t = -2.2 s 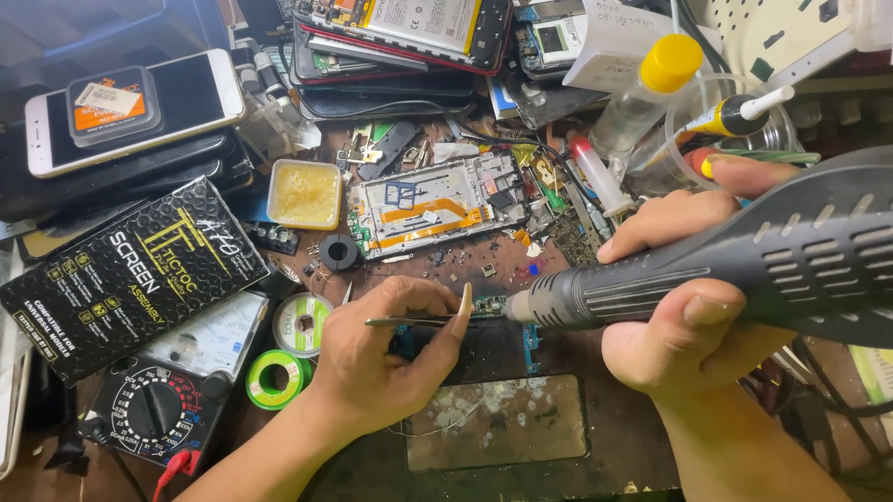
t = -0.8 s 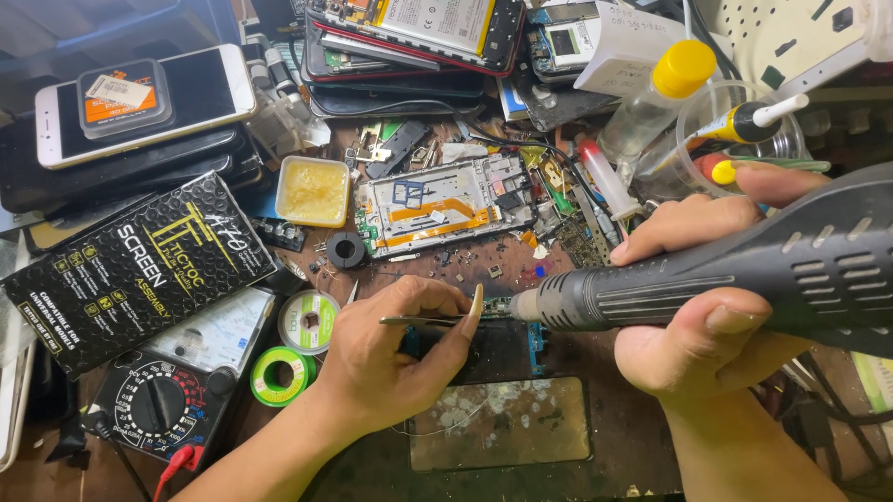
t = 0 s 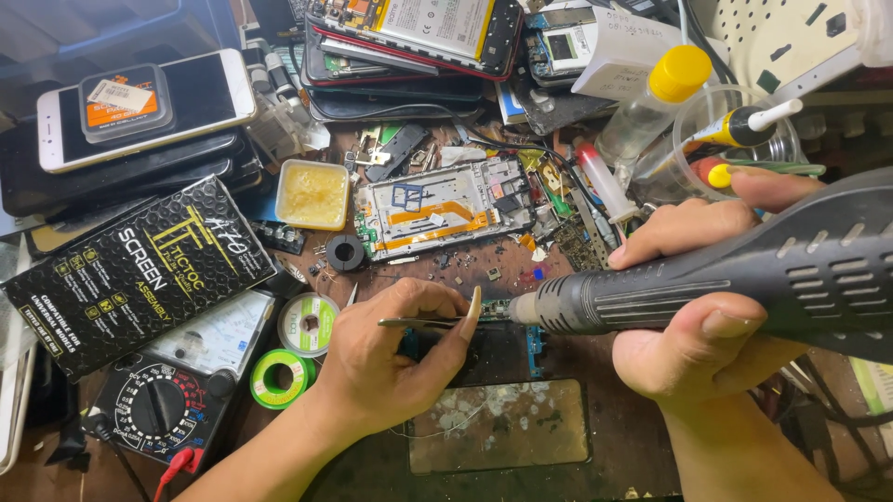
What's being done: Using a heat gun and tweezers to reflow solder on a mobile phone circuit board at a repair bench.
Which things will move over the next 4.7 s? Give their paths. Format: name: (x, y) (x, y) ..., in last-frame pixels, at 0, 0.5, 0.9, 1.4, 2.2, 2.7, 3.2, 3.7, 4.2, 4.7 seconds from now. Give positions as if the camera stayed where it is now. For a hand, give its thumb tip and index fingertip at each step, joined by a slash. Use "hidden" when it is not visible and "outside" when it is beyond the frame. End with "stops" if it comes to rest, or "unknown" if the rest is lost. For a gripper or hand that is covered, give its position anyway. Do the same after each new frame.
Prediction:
metal tweezers: (433, 323) (433, 321) (433, 322) (432, 322) (434, 323) (434, 323) (433, 322) (432, 322) (426, 324) (410, 320)
left hand: (468, 320)/(452, 311) (468, 321)/(452, 310) (467, 320)/(452, 308) (467, 320)/(450, 310) (469, 320)/(452, 311) (469, 321)/(452, 310) (467, 320)/(450, 309) (468, 319)/(450, 309) (461, 319)/(447, 311) (449, 313)/(429, 307)
right hand: (725, 299)/(630, 274) (725, 297)/(631, 278) (723, 299)/(631, 276) (726, 300)/(631, 275) (727, 299)/(627, 274) (724, 301)/(627, 272) (727, 301)/(628, 274) (729, 302)/(627, 270) (722, 299)/(624, 272) (703, 305)/(617, 287)

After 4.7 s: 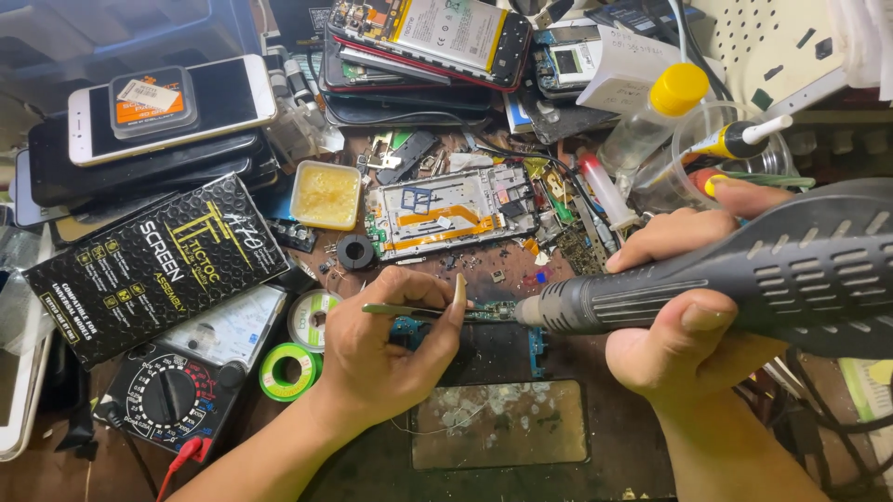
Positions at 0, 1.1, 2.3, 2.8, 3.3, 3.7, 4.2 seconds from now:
black heat gun: (726, 276) (735, 280) (741, 275) stops
metal tweezers: (420, 314) (434, 319) (438, 315) stops
left hand: (458, 308)/(439, 301) (470, 312)/(456, 309) stops
right hand: (702, 293)/(620, 284) (711, 290)/(623, 275) (716, 289)/(640, 270) (720, 282)/(630, 270) (721, 286)/(648, 269) (720, 287)/(637, 275) (724, 290)/(634, 275)

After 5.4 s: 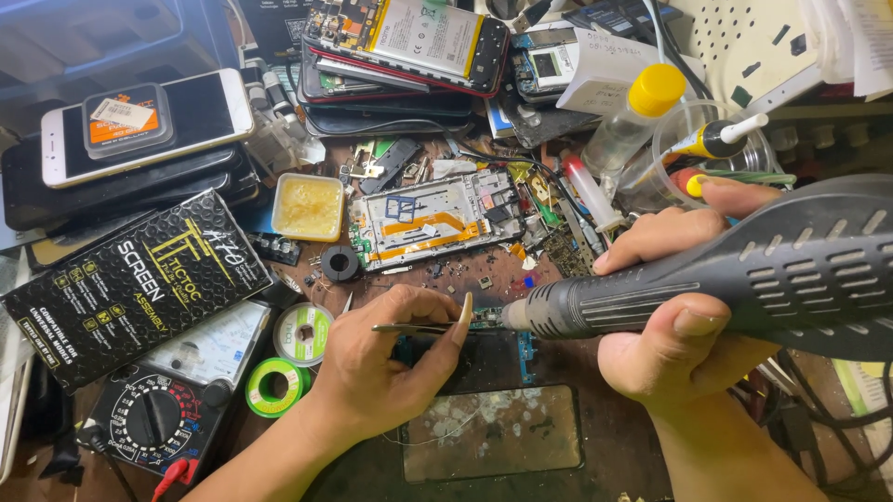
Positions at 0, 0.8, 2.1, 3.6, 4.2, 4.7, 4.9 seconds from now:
right hand: (692, 297)/(623, 280) (697, 300)/(619, 279) (700, 303)/(614, 283) (686, 302)/(606, 282) stops

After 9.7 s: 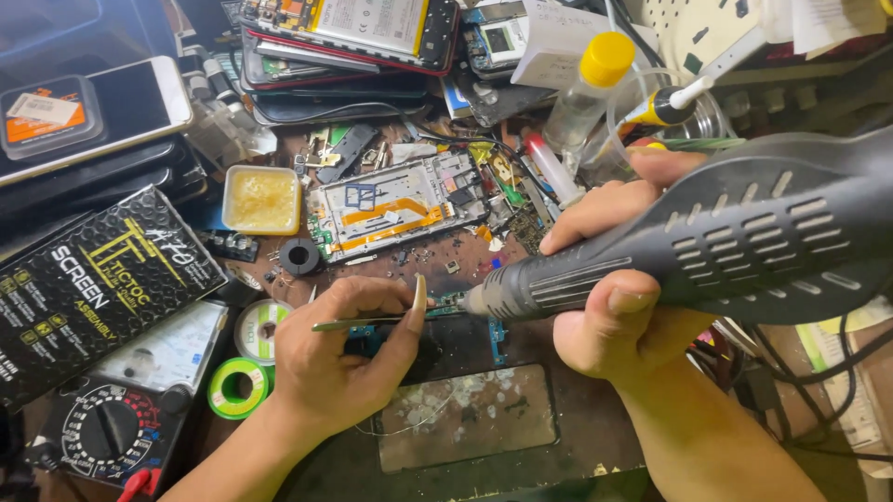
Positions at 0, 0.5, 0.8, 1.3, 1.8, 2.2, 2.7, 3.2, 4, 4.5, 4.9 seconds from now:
black heat gun: (673, 245) (654, 252) (654, 250) (654, 250) (660, 247) stops
metal tweezers: (374, 321) (382, 319) (386, 321) stops

